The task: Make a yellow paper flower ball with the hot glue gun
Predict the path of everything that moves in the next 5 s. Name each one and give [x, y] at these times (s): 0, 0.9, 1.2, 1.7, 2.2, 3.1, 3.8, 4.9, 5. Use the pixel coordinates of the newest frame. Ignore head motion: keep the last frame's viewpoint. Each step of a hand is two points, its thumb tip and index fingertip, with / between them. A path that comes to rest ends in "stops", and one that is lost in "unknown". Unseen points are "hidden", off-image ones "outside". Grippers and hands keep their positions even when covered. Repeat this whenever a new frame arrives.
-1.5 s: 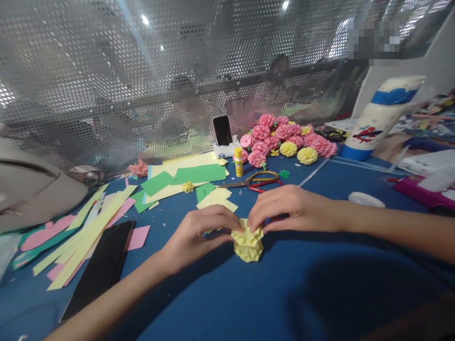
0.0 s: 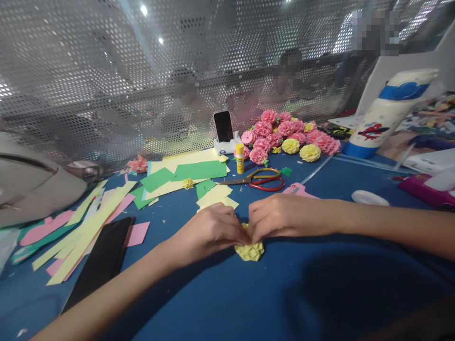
yellow paper flower ball: [249, 245] [248, 248] [249, 253] [254, 261] [246, 256] [245, 270] [245, 272] [248, 269] [245, 266]
left hand: [246, 248]/[255, 249] [238, 248]/[235, 237] [251, 258]/[242, 245] [262, 286]/[243, 253] [256, 278]/[234, 255] [247, 274]/[230, 269] [244, 277]/[229, 270] [257, 287]/[248, 257] [258, 283]/[246, 255]
right hand: [259, 241]/[256, 254] [264, 255]/[266, 259] [275, 278]/[277, 285] [263, 303]/[240, 236] [255, 283]/[242, 235] [271, 272]/[255, 270] [275, 279]/[261, 277] [249, 282]/[243, 249] [245, 281]/[241, 247]

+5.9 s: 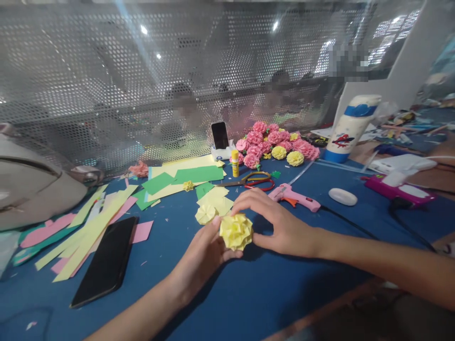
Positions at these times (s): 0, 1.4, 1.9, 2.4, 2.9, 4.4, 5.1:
yellow paper flower ball: [236, 232] [240, 248] stops
left hand: [223, 216]/[236, 219] [241, 253]/[235, 242] [241, 248]/[235, 238] [241, 248]/[233, 237] [241, 248]/[233, 239] [246, 259]/[248, 228] [245, 257]/[238, 224]
right hand: [251, 232]/[231, 219] [245, 259]/[243, 244] [244, 252]/[243, 241] [243, 253]/[244, 242] [242, 253]/[243, 243] [242, 244]/[233, 238] [250, 260]/[241, 238]

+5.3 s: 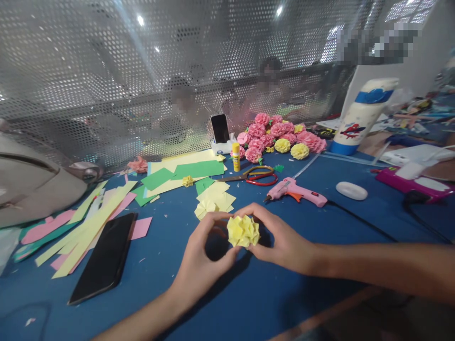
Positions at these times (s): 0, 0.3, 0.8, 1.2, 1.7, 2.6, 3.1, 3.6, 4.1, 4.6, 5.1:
yellow paper flower ball: [243, 232] [240, 227] [238, 230] [235, 225] [236, 232] [235, 246] [236, 242] [232, 239] [234, 242] [233, 242] [228, 233]
pink hot glue gun: [293, 190] [293, 190] [293, 190] [293, 190] [293, 190] [293, 190] [293, 190] [296, 192] [291, 194] [293, 187] [280, 182]
left hand: [237, 243]/[234, 222] [236, 235]/[229, 220] [236, 235]/[230, 224] [233, 237]/[231, 224] [241, 246]/[230, 210] [245, 254]/[229, 207] [239, 260]/[228, 210] [234, 258]/[227, 216] [233, 263]/[228, 219] [232, 263]/[225, 218] [230, 250]/[222, 219]
right hand: [248, 244]/[239, 223] [244, 238]/[241, 220] [240, 236]/[241, 226] [242, 239]/[239, 206] [244, 250]/[228, 225] [244, 257]/[219, 245] [277, 208]/[258, 202] [303, 198]/[317, 204] [296, 207]/[308, 203] [296, 198]/[295, 202] [283, 181]/[276, 195]

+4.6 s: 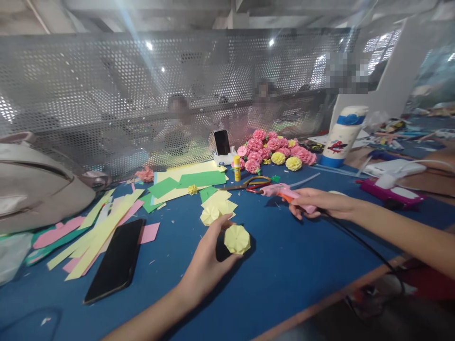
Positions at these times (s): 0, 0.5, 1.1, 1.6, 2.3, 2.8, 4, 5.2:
pink hot glue gun: [286, 193] [275, 188] [261, 190] [257, 199] [256, 201] [258, 203] [261, 207] [264, 206]
left hand: [238, 253]/[232, 217] [236, 243]/[229, 219] [233, 241]/[226, 215] [208, 224]/[208, 228] [214, 237]/[219, 241] [214, 238]/[221, 240] [209, 228]/[214, 233] [208, 227]/[214, 234]
right hand: [288, 201]/[288, 205] [278, 188]/[272, 199] [264, 199]/[262, 209] [257, 211]/[260, 217] [255, 212]/[268, 221] [256, 215]/[271, 223] [260, 218]/[272, 224] [263, 216]/[271, 222]

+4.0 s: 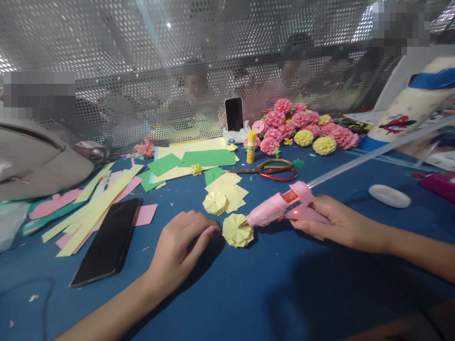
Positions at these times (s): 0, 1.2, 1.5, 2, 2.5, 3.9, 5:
pink hot glue gun: [290, 205] [296, 204] [299, 203] [302, 201] hidden [272, 202] [285, 198]
left hand: [211, 228]/[218, 235] [210, 227]/[218, 236] [210, 227]/[218, 236] [210, 227]/[216, 237] [208, 227]/[215, 238] [205, 228]/[210, 241] [209, 227]/[214, 236]
right hand: [291, 224]/[304, 231] [297, 222]/[304, 227] [299, 221]/[305, 225] [301, 222]/[309, 230] unknown

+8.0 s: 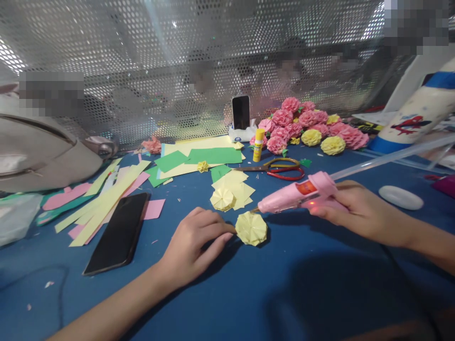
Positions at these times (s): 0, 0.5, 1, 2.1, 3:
pink hot glue gun: [304, 194] [310, 194] [318, 193] [331, 197] [318, 204]
right hand: [309, 208]/[308, 215] [316, 210]/[309, 211] [323, 209]/[318, 212] [340, 216]/[323, 214] [327, 223]/[307, 214]

